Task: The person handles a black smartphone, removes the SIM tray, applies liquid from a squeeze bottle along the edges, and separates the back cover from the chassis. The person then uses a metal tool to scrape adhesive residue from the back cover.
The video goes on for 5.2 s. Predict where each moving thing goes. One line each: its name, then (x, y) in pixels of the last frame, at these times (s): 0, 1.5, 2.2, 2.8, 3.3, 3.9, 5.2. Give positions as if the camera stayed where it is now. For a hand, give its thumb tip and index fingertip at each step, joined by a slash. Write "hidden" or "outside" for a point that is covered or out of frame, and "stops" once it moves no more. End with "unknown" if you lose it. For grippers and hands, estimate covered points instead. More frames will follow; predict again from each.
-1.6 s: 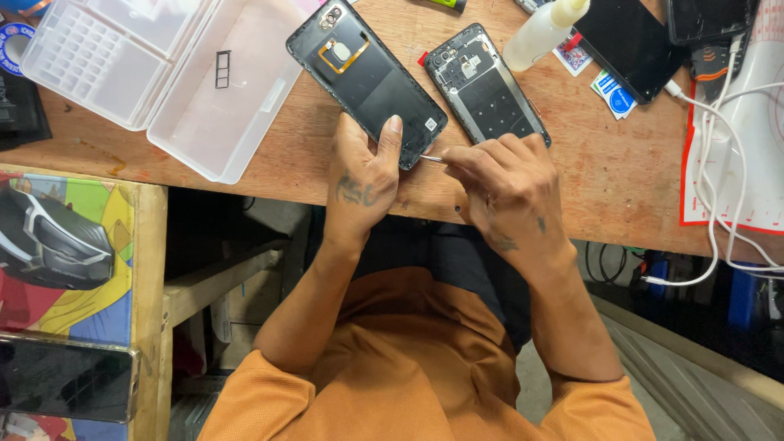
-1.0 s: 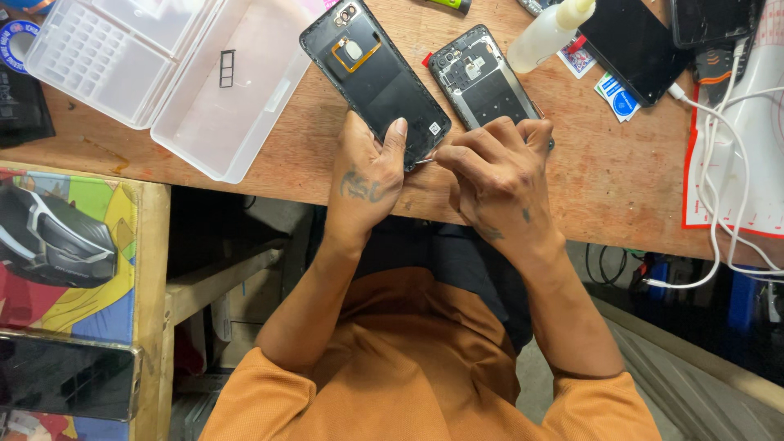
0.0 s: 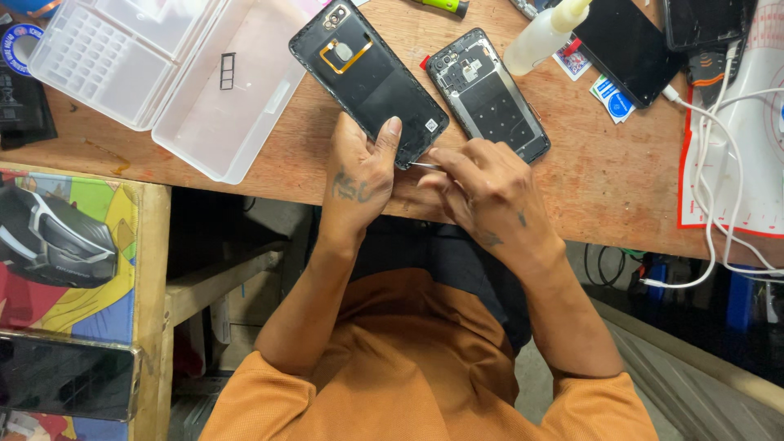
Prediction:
black phone back cover: (369, 82) (370, 80) (366, 81) (379, 90) (368, 101) (396, 144) (344, 111)
thin metal scraping tool: (456, 169) (454, 176) (472, 174) (482, 179) (480, 155) (510, 176) (470, 182)
left hand: (398, 117)/(393, 107) (399, 117)/(394, 106) (394, 114)/(392, 105) (396, 116)/(396, 112) (406, 127)/(400, 123) (401, 154)/(379, 147) (380, 148)/(377, 135)
right hand: (436, 179)/(436, 158) (431, 178)/(434, 166) (440, 166)/(443, 149) (452, 157)/(449, 149) (473, 159)/(467, 122) (480, 171)/(488, 168) (458, 181)/(455, 144)

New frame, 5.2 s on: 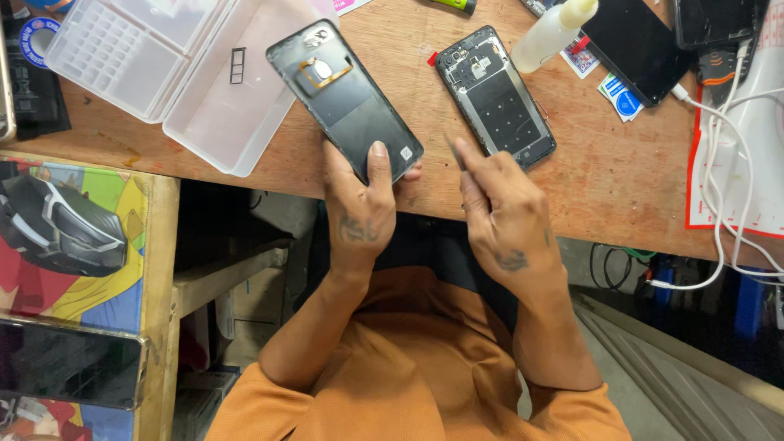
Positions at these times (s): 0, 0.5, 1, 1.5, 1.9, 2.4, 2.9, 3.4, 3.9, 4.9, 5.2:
black phone back cover: (344, 107) (330, 109) (330, 110) (328, 111) (344, 117) (379, 147) (359, 159) stops
thin metal scraping tool: (472, 178) (433, 199) (436, 189) (435, 186) (450, 156) (466, 144) (466, 142) (468, 193) (458, 202) (460, 208) (454, 197)
left hand: (381, 144)/(378, 130) (377, 151)/(373, 133) (380, 155)/(378, 140) (382, 155)/(379, 139) (376, 158)/(392, 160) (360, 206)/(329, 175) (419, 200)/(415, 156) stops
right hand: (460, 177)/(457, 139) (424, 197)/(418, 165) (421, 182)/(420, 150) (419, 181)/(421, 149) (437, 157)/(445, 130) (449, 141)/(461, 152) (471, 151)/(459, 123) (463, 186)/(468, 175) (443, 192)/(457, 193) (447, 193)/(464, 198) (441, 187)/(458, 193)

